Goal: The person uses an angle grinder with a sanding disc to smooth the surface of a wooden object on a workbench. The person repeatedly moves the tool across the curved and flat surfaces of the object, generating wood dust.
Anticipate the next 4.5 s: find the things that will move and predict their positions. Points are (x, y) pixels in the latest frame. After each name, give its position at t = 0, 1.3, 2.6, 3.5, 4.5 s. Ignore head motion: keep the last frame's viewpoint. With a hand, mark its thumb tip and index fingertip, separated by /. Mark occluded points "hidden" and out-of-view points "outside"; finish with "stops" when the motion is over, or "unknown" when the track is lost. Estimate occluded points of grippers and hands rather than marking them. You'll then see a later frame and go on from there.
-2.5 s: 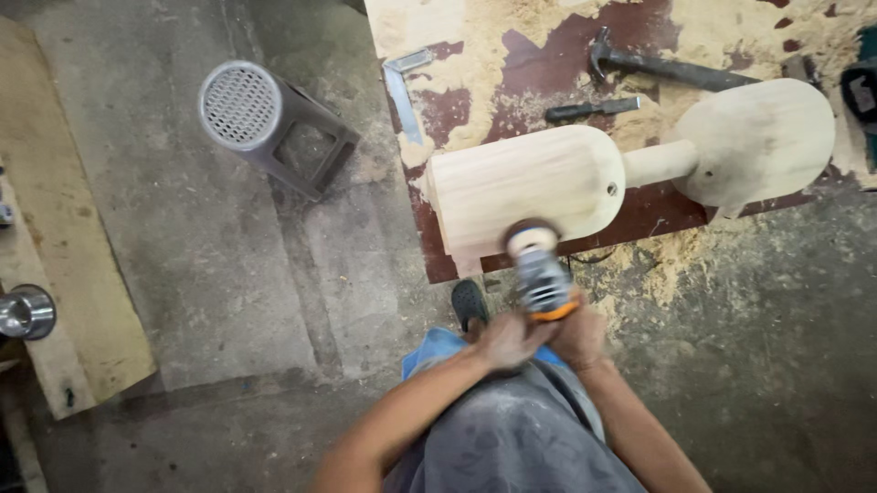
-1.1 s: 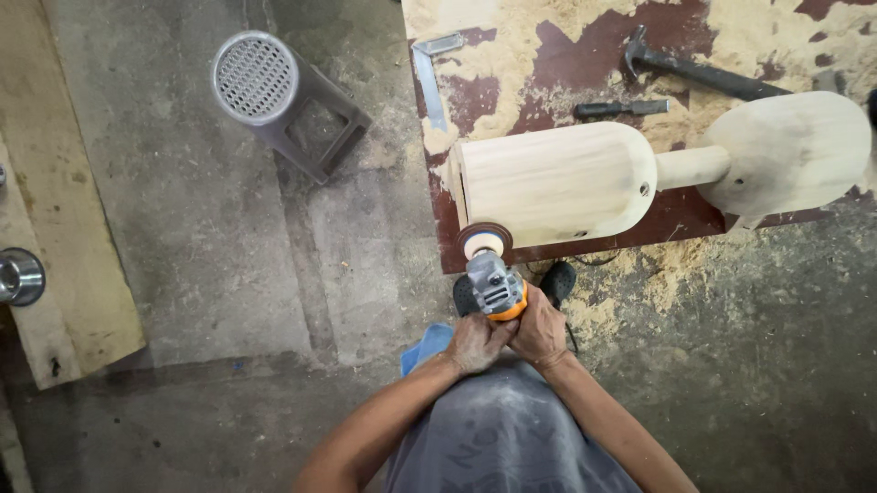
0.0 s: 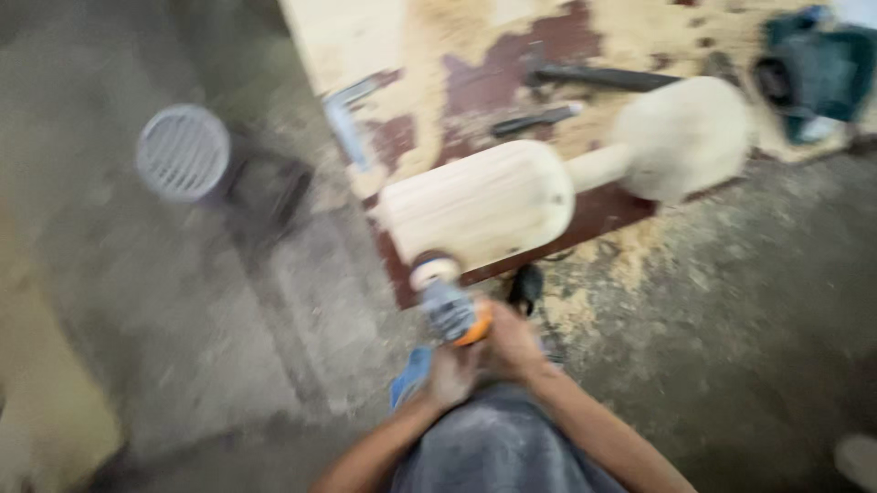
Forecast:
orange and black angle grinder: (463, 322) (829, 326) (772, 247) (745, 167) (776, 155)
pale dumbbell-shaped wooden piece: (565, 179) (551, 196) (590, 157) stops
left hand: (479, 344)/(481, 339) (567, 202)/(562, 175) (657, 246)/(636, 238) (764, 170)/(736, 179) (779, 167)/(756, 192)
right hand: (474, 347)/(474, 298) (823, 315)/(816, 311) (760, 237)/(756, 227) (734, 181)/(758, 179) (768, 161)/(789, 169)

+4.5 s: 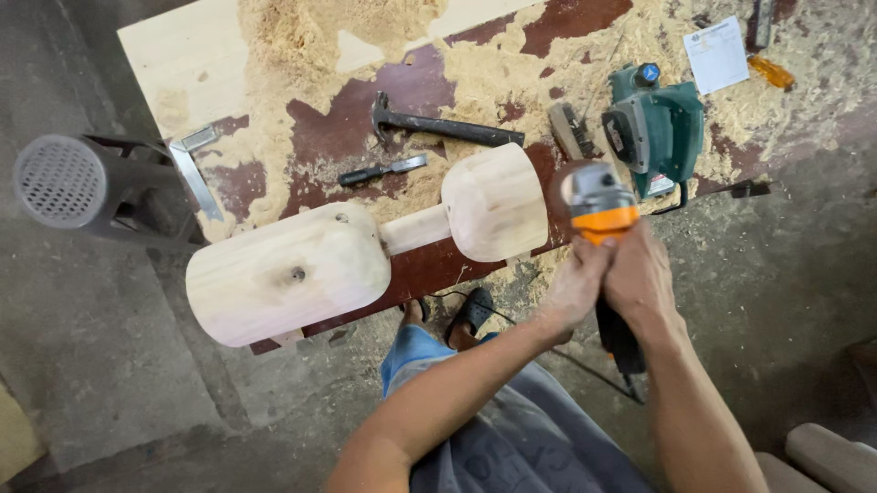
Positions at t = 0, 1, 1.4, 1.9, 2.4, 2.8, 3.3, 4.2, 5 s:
orange and black angle grinder: (606, 229) (557, 271) (557, 267) (510, 287) (589, 278) (509, 303) (551, 292) (511, 313) (506, 320)
left hand: (603, 244)/(602, 260) (558, 293)/(566, 274) (559, 287)/(568, 274) (520, 311)/(526, 297) (586, 299)/(580, 295) (518, 328)/(520, 335) (556, 314)/(553, 314) (524, 338)/(521, 338) (523, 341)/(512, 359)
right hand: (582, 242)/(620, 244) (544, 288)/(572, 274) (557, 279)/(575, 268) (502, 311)/(533, 287) (565, 291)/(602, 276) (506, 324)/(532, 302) (538, 307)/(567, 291) (510, 329)/(530, 305) (511, 332)/(529, 297)

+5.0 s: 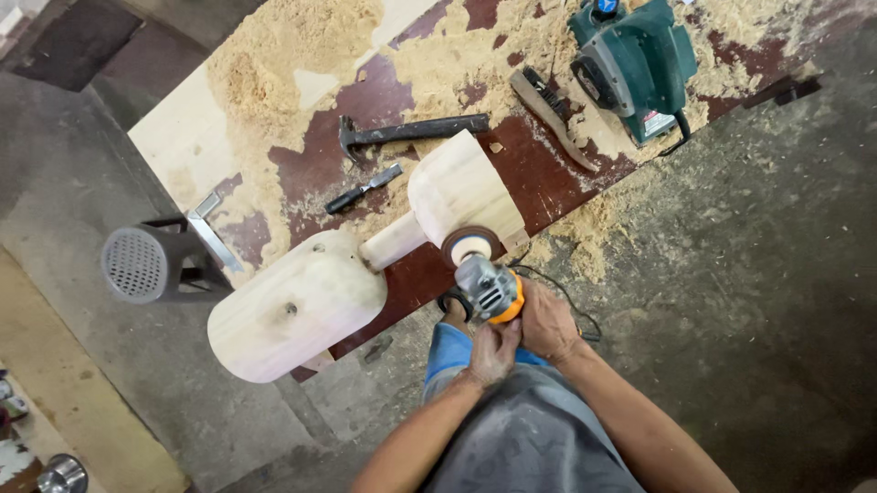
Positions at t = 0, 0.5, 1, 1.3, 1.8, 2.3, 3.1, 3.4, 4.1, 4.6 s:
orange and black angle grinder: (500, 300) (579, 266) (533, 254) (577, 252) (344, 345) (250, 349) (336, 300) (299, 330) (322, 293) (293, 332)
left hand: (518, 319)/(513, 339) (578, 294)/(551, 281) (546, 282)/(544, 301) (585, 287)/(589, 279) (338, 368)/(364, 349) (246, 364)/(279, 344) (320, 321)/(364, 307) (277, 353)/(311, 329) (309, 312)/(355, 304) (274, 357)/(297, 338)
right hand: (507, 311)/(520, 273) (551, 280)/(589, 259) (537, 283)/(558, 250) (545, 272)/(578, 252) (325, 368)/(363, 345) (228, 371)/(265, 347) (317, 318)/(361, 303) (292, 341)/(331, 320) (307, 313)/(343, 290) (296, 345)/(328, 326)

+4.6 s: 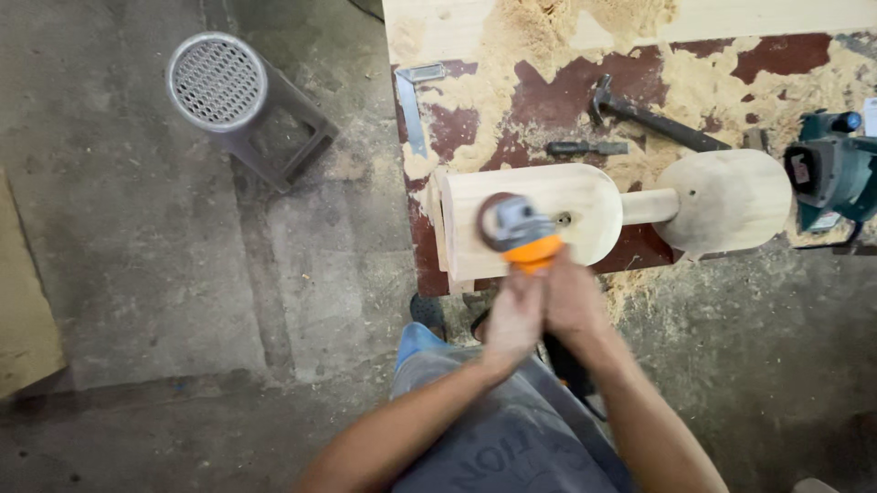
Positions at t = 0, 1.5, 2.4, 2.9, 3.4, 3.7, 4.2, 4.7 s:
orange and black angle grinder: (534, 255) (552, 220) (504, 260) (635, 253) (486, 274) (571, 259) (527, 278) (558, 280)
left hand: (541, 272)/(542, 262) (556, 236)/(559, 232) (508, 280)/(513, 263) (635, 267)/(623, 263) (491, 293)/(498, 275) (576, 277)/(575, 259) (529, 297)/(531, 281) (559, 297)/(559, 281)
right hand: (527, 269)/(555, 262) (540, 232)/(573, 235) (516, 265)/(524, 273) (614, 262)/(645, 262) (487, 285)/(507, 277) (550, 274)/(588, 270) (516, 294)/(541, 282) (567, 286)/(571, 290)

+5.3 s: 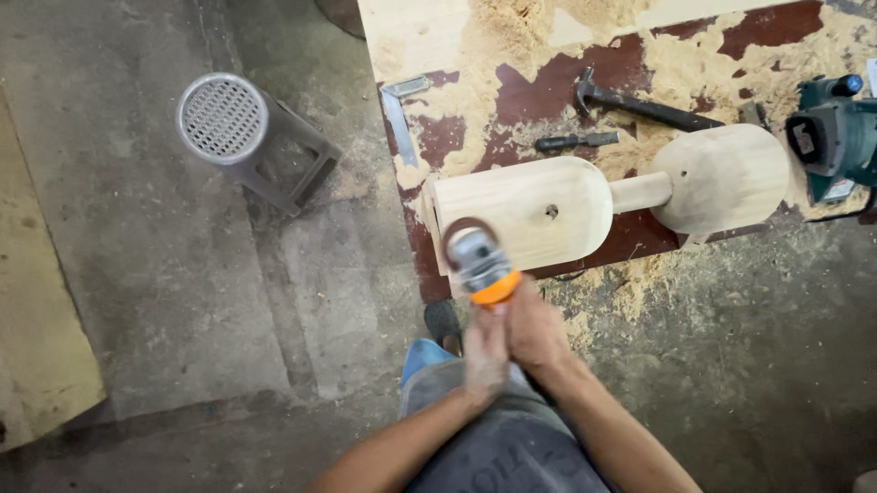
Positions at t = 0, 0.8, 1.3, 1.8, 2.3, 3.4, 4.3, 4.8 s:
orange and black angle grinder: (496, 288) (616, 270) (462, 291) (603, 268) (494, 293) (494, 298) (544, 292) (541, 287)
left hand: (497, 309)/(508, 297) (610, 291)/(601, 281) (465, 312)/(476, 303) (603, 284)/(601, 281) (499, 314)/(508, 307) (499, 320)/(500, 324) (547, 317)/(540, 310) (546, 313)/(548, 318)
right hand: (493, 305)/(515, 289) (596, 278)/(619, 273) (464, 307)/(488, 285) (585, 276)/(620, 275) (489, 312)/(513, 295) (482, 320)/(512, 296) (526, 311)/(565, 295) (526, 304)/(558, 292)

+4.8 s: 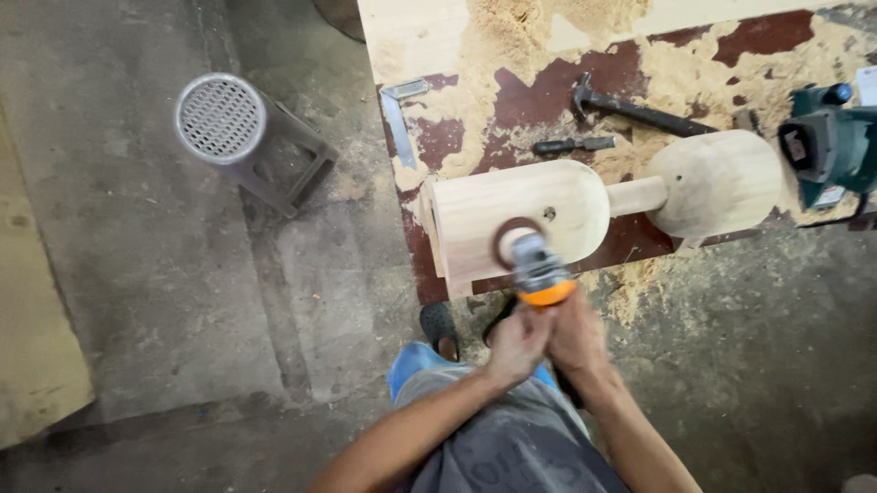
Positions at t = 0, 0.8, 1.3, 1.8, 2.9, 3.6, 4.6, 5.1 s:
orange and black angle grinder: (545, 290) (477, 285) (620, 278) (484, 301) (510, 303) (482, 311) (509, 308) (538, 294)
left hand: (550, 315)/(552, 321) (481, 309)/(488, 306) (614, 301)/(612, 290) (490, 326)/(493, 330) (515, 328)/(516, 325) (489, 336)/(483, 337) (513, 328)/(505, 337) (539, 318)/(534, 317)
right hand: (530, 307)/(562, 295) (477, 304)/(500, 293) (598, 286)/(626, 279) (479, 323)/(509, 297) (493, 321)/(530, 297) (471, 327)/(499, 303) (497, 322)/(526, 308) (518, 312)/(553, 299)

